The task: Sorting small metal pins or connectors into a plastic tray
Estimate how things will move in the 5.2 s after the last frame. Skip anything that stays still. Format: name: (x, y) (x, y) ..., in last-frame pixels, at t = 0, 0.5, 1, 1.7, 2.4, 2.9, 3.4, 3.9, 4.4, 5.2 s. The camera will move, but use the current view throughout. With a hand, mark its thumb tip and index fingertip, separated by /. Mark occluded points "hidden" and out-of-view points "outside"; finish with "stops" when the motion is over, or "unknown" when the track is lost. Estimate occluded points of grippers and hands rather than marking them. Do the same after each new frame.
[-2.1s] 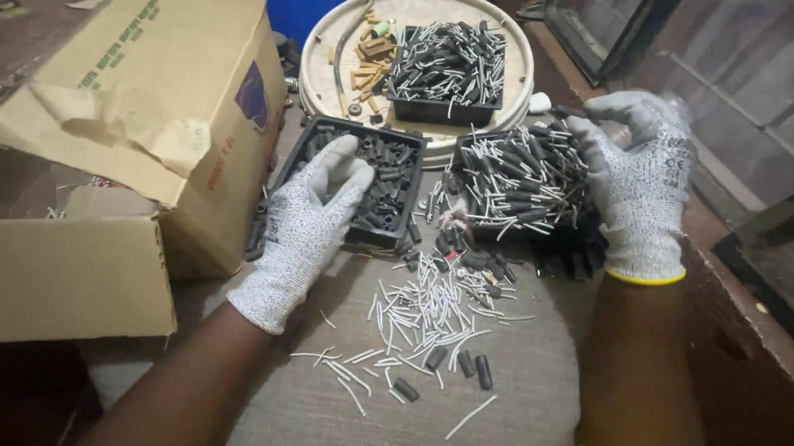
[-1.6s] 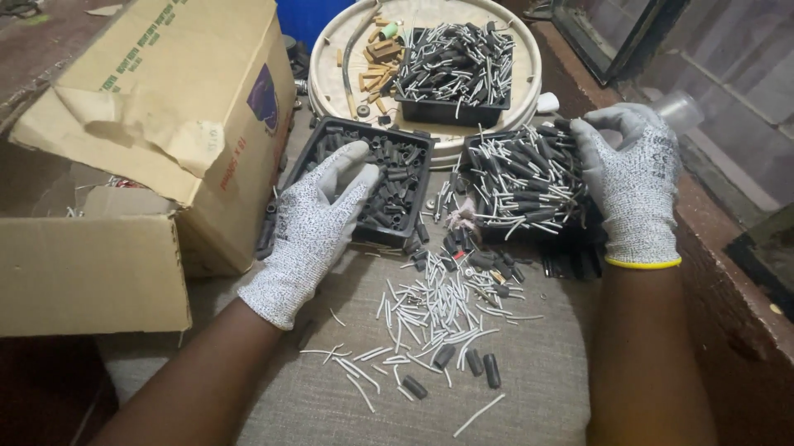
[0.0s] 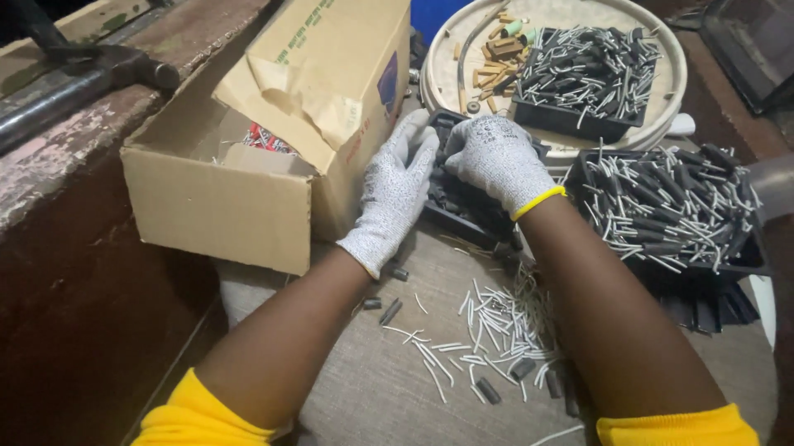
short black tube: hidden (475, 132) (497, 194) (476, 165) (476, 167) (478, 171) (485, 183) (498, 195) stops
short white wire: hidden hidden hidden hidden hidden hidden (451, 348) (514, 187) (503, 188) (504, 188)
left hand: (439, 138)/(427, 112) (491, 189)/(471, 130) (506, 206)/(510, 190) (500, 175)/(488, 157) (496, 179)/(490, 162) (492, 178)/(495, 169) (489, 190)/(497, 166) (498, 209)/(512, 183) (495, 204)/(499, 175) (495, 204)/(500, 175)
right hand: (449, 164)/(447, 154) (461, 148)/(471, 125) (489, 202)/(499, 204) (497, 323)/(475, 302) (465, 332)/(460, 324) (460, 354)/(444, 347) (462, 353)/(461, 353) (527, 176)/(531, 157) (510, 182)/(513, 165) (515, 171)/(522, 159)

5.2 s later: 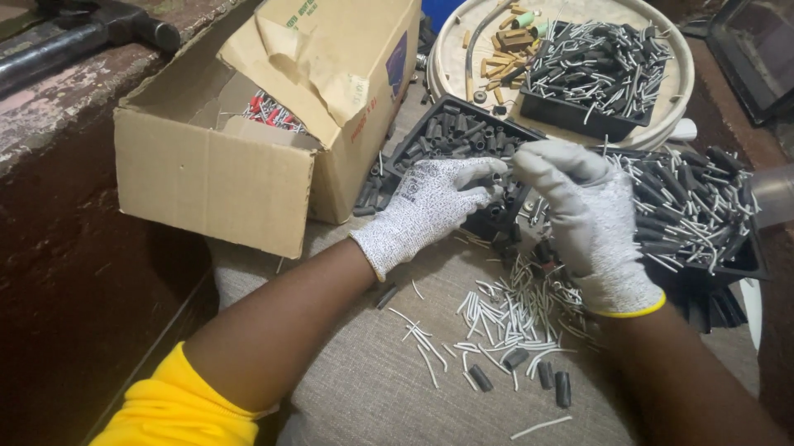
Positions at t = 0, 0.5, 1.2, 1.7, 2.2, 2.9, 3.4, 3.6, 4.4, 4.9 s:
short white wire: hidden hidden hidden hidden (490, 222) (490, 222) (484, 219) (484, 214) (496, 185) hidden
left hand: (496, 189)/(503, 161) (497, 189)/(504, 159) (491, 192)/(505, 163) (498, 188)/(507, 164) (492, 182)/(501, 162) (493, 181)/(500, 158) (493, 182)/(500, 157) (489, 183)/(499, 157) (481, 194)/(494, 167) (479, 188)/(494, 157)
right hand: (520, 154)/(527, 143) (508, 147)/(512, 135) (511, 168)/(510, 161) (520, 167)/(514, 149) (497, 239)/(500, 219) (495, 232)/(492, 211) (489, 230)/(495, 226) (494, 221)/(496, 220) (504, 190)/(508, 198) (515, 193)/(502, 156)

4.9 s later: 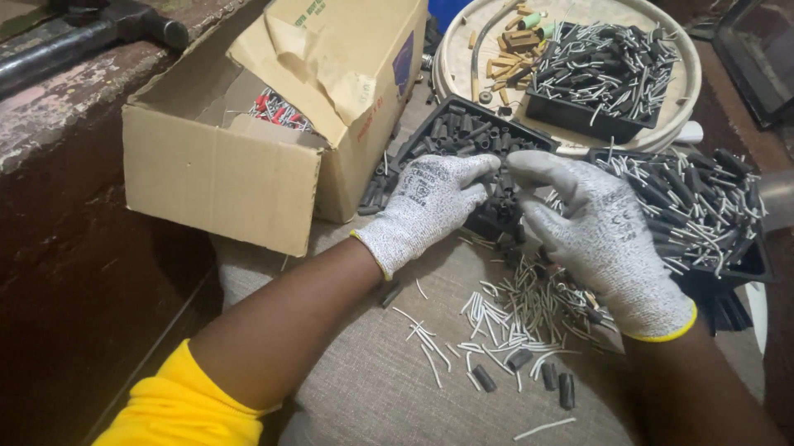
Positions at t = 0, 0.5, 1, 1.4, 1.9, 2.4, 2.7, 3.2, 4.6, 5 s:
short black tube: (490, 177) (481, 161) (480, 161) (483, 162) (485, 165) (490, 173) (490, 174) (486, 178) (739, 151) (713, 176)
short white wire: hidden hidden hidden hidden (444, 257) (518, 168) (512, 168) (490, 178) hidden hidden
left hand: (485, 189)/(500, 158) (481, 169)/(489, 141) (485, 170)/(489, 145) (483, 171)/(491, 145) (485, 174)/(494, 149) (490, 184)/(503, 156) (493, 184)/(505, 160) (496, 182)/(505, 162) (516, 182)/(512, 144) (506, 179)/(508, 149)
right hand: (522, 195)/(509, 158) (483, 281)/(457, 268) (443, 266)/(448, 239) (452, 262)/(452, 245) (452, 259)/(444, 246) (541, 175)/(541, 156) (527, 178)/(533, 159) (492, 184)/(498, 163) (740, 135)/(765, 108) (723, 190)/(720, 174)

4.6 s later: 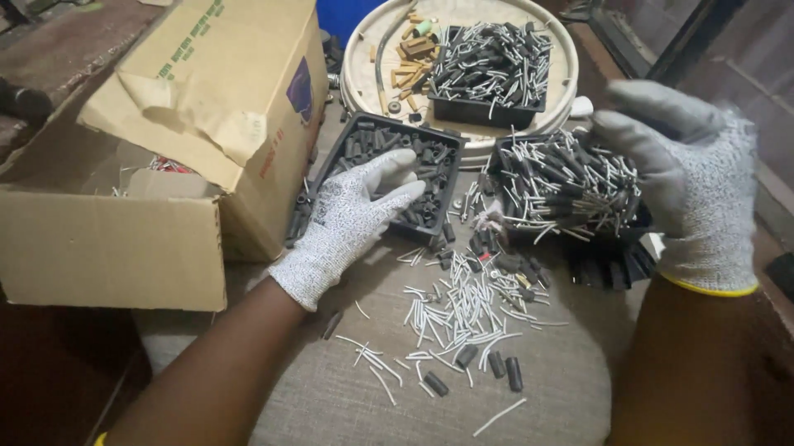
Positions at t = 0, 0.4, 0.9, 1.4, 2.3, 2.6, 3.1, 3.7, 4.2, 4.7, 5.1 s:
short black tube: (595, 125) (590, 148) hidden hidden hidden hidden hidden hidden hidden hidden hidden
short black tube: hidden hidden hidden hidden hidden hidden (350, 153) (389, 158) (354, 130) (374, 142) (381, 144)
left hand: (422, 187)/(414, 150) (414, 185)/(413, 155) (392, 159)/(386, 126) (368, 138)/(361, 118) (307, 118)/(306, 97) (315, 109)/(311, 95) (310, 110)/(312, 94) (408, 177)/(398, 127) (360, 141)/(363, 110) (379, 154)/(376, 118) (386, 149)/(382, 120)
right hand: (591, 111)/(606, 84) (600, 159)/(595, 144) (639, 109)/(636, 108) (418, 178)/(401, 159) (353, 145)/(353, 123) (342, 162)/(329, 144) (360, 165)/(348, 151) (397, 167)/(397, 160) (395, 227)/(378, 222) (449, 325)/(484, 285) (441, 321)/(438, 301)

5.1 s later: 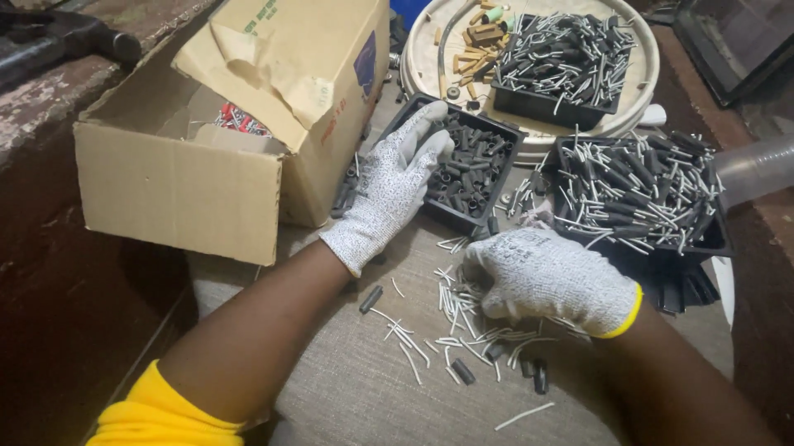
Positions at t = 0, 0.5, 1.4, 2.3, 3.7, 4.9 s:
short black tube: (440, 126) (444, 131) (458, 168) (462, 177) (459, 162) (463, 171)
short white wire: hidden hidden (473, 255) (467, 173) hidden hidden
left hand: (446, 132)/(445, 102) (449, 137)/(446, 105) (469, 180)/(474, 153) (461, 190)/(472, 161) (466, 178)/(466, 151) (464, 189)/(465, 156)
right hand: (477, 310)/(475, 291) (453, 269)/(445, 251) (484, 256)/(466, 246) (468, 168)/(476, 157) (474, 201)/(469, 200) (474, 166)/(477, 147)

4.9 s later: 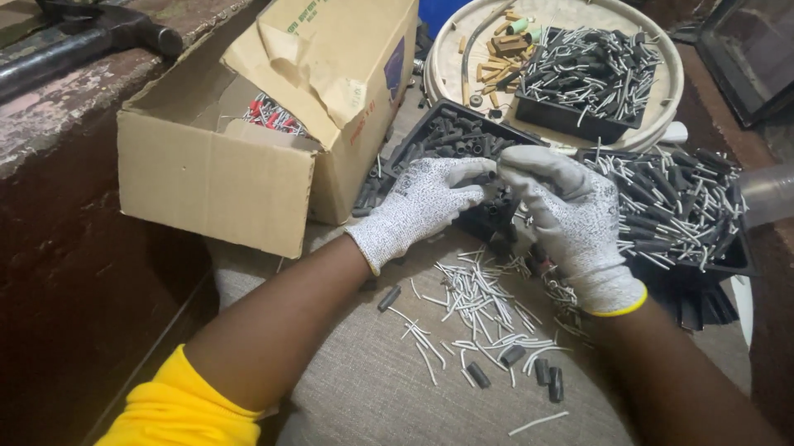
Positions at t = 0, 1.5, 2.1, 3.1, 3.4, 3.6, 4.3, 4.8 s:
short white wire: hidden hidden (473, 278) (493, 249) (510, 187) (516, 172) (502, 170) (494, 176)
right hand: (503, 173)/(506, 155) (482, 297)/(463, 271) (476, 284)/(479, 272) (497, 249)/(487, 244) (518, 202)/(512, 183) (526, 176)/(527, 168) (515, 183)/(507, 178) (503, 200)/(490, 178)

